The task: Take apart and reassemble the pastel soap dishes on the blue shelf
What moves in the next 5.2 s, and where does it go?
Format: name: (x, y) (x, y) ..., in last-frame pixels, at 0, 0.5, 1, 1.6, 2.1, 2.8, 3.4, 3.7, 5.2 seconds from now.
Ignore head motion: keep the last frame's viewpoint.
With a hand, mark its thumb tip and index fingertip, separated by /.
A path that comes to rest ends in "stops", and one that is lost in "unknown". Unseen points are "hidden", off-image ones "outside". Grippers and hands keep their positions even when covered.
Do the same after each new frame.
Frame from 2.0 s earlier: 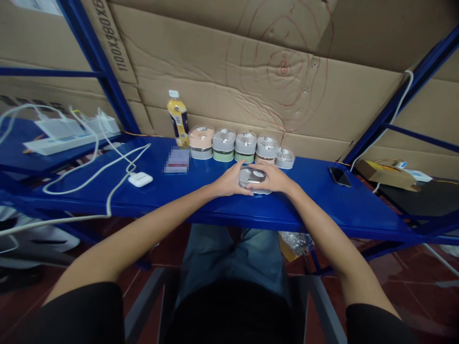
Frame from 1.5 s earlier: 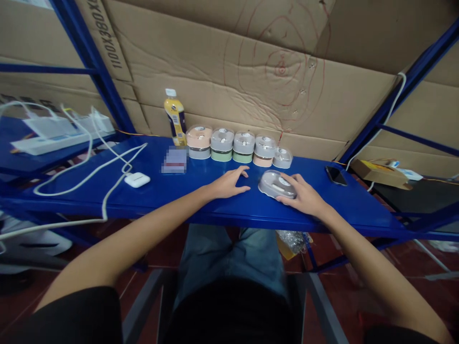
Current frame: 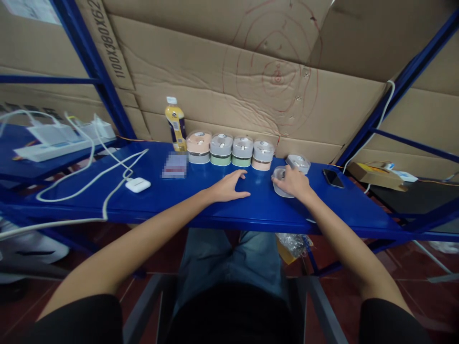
gray soap dish with clear lid: (284, 182) (248, 181) (251, 182) (242, 176) (253, 181) (251, 180) (283, 171) (280, 161) (282, 159)
gray soap dish with clear lid: (263, 150) (263, 150) (263, 150) (263, 150) (263, 150) (263, 150) (263, 150) (263, 150) (247, 181)
left hand: (250, 194)/(248, 174) (247, 198)/(245, 165) (249, 191)/(249, 183) (233, 172)/(229, 169) (250, 189)/(249, 177) (249, 196)/(246, 165) (245, 187)/(246, 174) (246, 188)/(247, 175) (247, 193)/(245, 167)
right hand: (269, 178)/(280, 169) (241, 190)/(240, 170) (271, 176)/(274, 166) (270, 179)/(276, 168) (254, 185)/(251, 164) (245, 190)/(243, 170) (283, 177)/(290, 169) (280, 161)/(284, 158) (254, 176)/(256, 160)

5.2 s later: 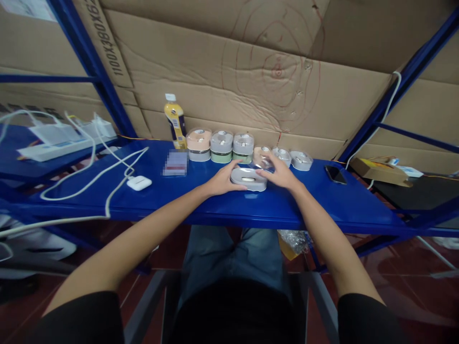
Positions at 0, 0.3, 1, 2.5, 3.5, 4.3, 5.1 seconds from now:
gray soap dish with clear lid: (248, 178) (249, 176) (231, 171) (266, 163) (304, 151) stops
pink soap dish with clear lid: (262, 156) (262, 156) (262, 156) hidden (262, 157) (251, 180) (240, 174)
left hand: (248, 190)/(246, 165) (247, 184)/(247, 178) (220, 169)/(217, 168) (246, 187)/(241, 158) (245, 183)/(241, 164) (246, 195)/(248, 165) (224, 173)/(221, 169)
right hand: (254, 173)/(256, 157) (269, 166)/(271, 158) (267, 181)/(269, 167) (267, 175)/(269, 152) (246, 168)/(255, 154) (243, 191)/(240, 166) (272, 184)/(274, 167)

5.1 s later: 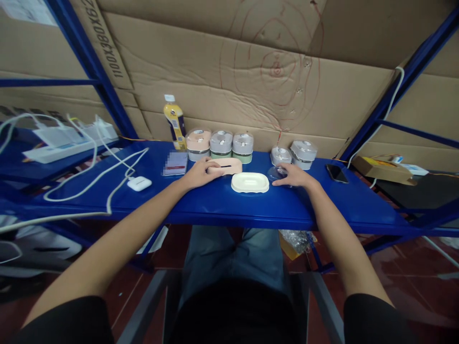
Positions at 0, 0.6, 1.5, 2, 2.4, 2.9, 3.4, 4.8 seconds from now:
pink soap dish with clear lid: (239, 174) (252, 179) (253, 179) (255, 177) (264, 167) (260, 156) hidden (262, 154)
gray soap dish with clear lid: (243, 143) (243, 143) (243, 143) (243, 143) (243, 143) (243, 143) (243, 144) (249, 176)
left hand: (224, 173)/(221, 169) (250, 187)/(249, 167) (252, 194)/(248, 165) (247, 187)/(245, 165) (246, 183)/(244, 171) (246, 183)/(245, 173) (246, 183)/(245, 173) (249, 192)/(246, 164)
right hand: (272, 183)/(274, 166) (273, 170)/(275, 152) (251, 190)/(245, 170) (258, 192)/(253, 167) (260, 176)/(270, 161) (260, 148)/(261, 147) (240, 146)/(252, 139) (247, 184)/(246, 163)

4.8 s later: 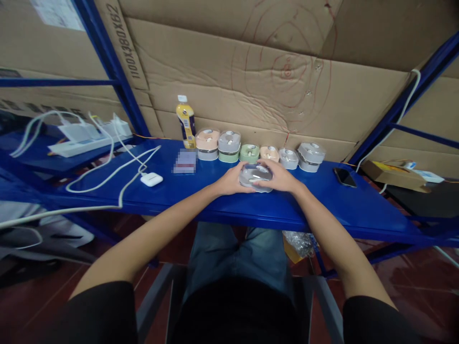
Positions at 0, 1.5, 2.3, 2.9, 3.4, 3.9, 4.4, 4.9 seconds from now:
gray soap dish with clear lid: (255, 176) (258, 176) (257, 177) (289, 142) (290, 148) stops
green soap dish with clear lid: (249, 153) (249, 153) (249, 153) (249, 153) (249, 153) (246, 157) (252, 177) (252, 178)
left hand: (255, 192)/(252, 164) (256, 192)/(254, 160) (254, 195)/(254, 162) (251, 177)/(244, 155) (250, 178)/(247, 159) (240, 168)/(237, 157) (249, 177)/(242, 154) (249, 189)/(252, 168)
right hand: (253, 184)/(253, 164) (253, 188)/(247, 166) (255, 193)/(249, 167) (281, 148)/(296, 135) (277, 145)/(291, 138) (246, 171)/(247, 157) (246, 184)/(245, 162) (258, 175)/(259, 158)

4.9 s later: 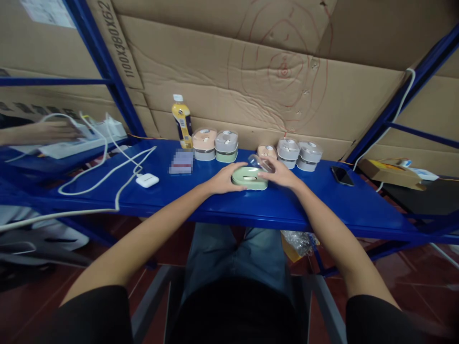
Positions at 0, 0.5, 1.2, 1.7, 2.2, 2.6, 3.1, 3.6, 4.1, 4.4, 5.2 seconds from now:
green soap dish with clear lid: (249, 178) (242, 171) (250, 175) (249, 175) (248, 175) (247, 175) (265, 143) (271, 148) stops
gray soap dish with clear lid: (227, 141) (227, 141) (227, 141) (227, 141) (227, 141) (227, 141) (227, 141) (227, 141) (226, 142) (228, 143) (245, 170)
left hand: (247, 189)/(250, 167) (234, 172)/(230, 168) (248, 189)/(246, 160) (247, 188)/(244, 159) (246, 188)/(243, 164) (244, 189)/(241, 163) (241, 177)/(237, 161) (242, 179)/(239, 165) (238, 177)/(237, 175) (238, 176)/(236, 175) (243, 174)/(241, 162)
right hand: (256, 175)/(257, 158) (267, 162)/(269, 156) (251, 184)/(245, 161) (246, 186)/(242, 162) (244, 186)/(241, 163) (249, 191)/(245, 165) (260, 147)/(272, 134) (251, 143)/(264, 131) (220, 157)/(219, 136) (226, 155)/(220, 138) (248, 190)/(246, 161)

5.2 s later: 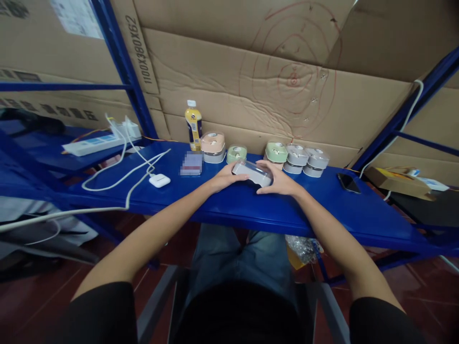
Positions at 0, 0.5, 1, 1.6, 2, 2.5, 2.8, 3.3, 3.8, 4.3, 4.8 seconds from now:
gray soap dish with clear lid: (253, 174) (257, 180) (256, 179) (250, 176) (259, 179) (258, 179) (258, 180) (256, 170) (256, 158) stops
green soap dish with clear lid: (237, 155) (237, 155) (237, 155) (237, 155) (237, 155) (237, 155) (237, 155) (237, 155) (237, 156) (241, 173) (269, 183)
left hand: (251, 177)/(248, 165) (255, 197)/(254, 167) (253, 187)/(253, 180) (243, 176)/(241, 164) (255, 196)/(253, 163) (256, 194)/(252, 164) (255, 195)/(252, 168) (262, 182)/(251, 166) (256, 165)/(251, 152) (244, 187)/(239, 173) (263, 197)/(263, 166)
right hand: (255, 193)/(254, 165) (257, 186)/(256, 167) (271, 172)/(275, 159) (274, 181)/(276, 165) (259, 190)/(256, 165) (255, 194)/(251, 169) (256, 194)/(252, 170) (266, 174)/(268, 164) (268, 173)/(270, 169) (265, 176)/(266, 172) (259, 192)/(258, 170)

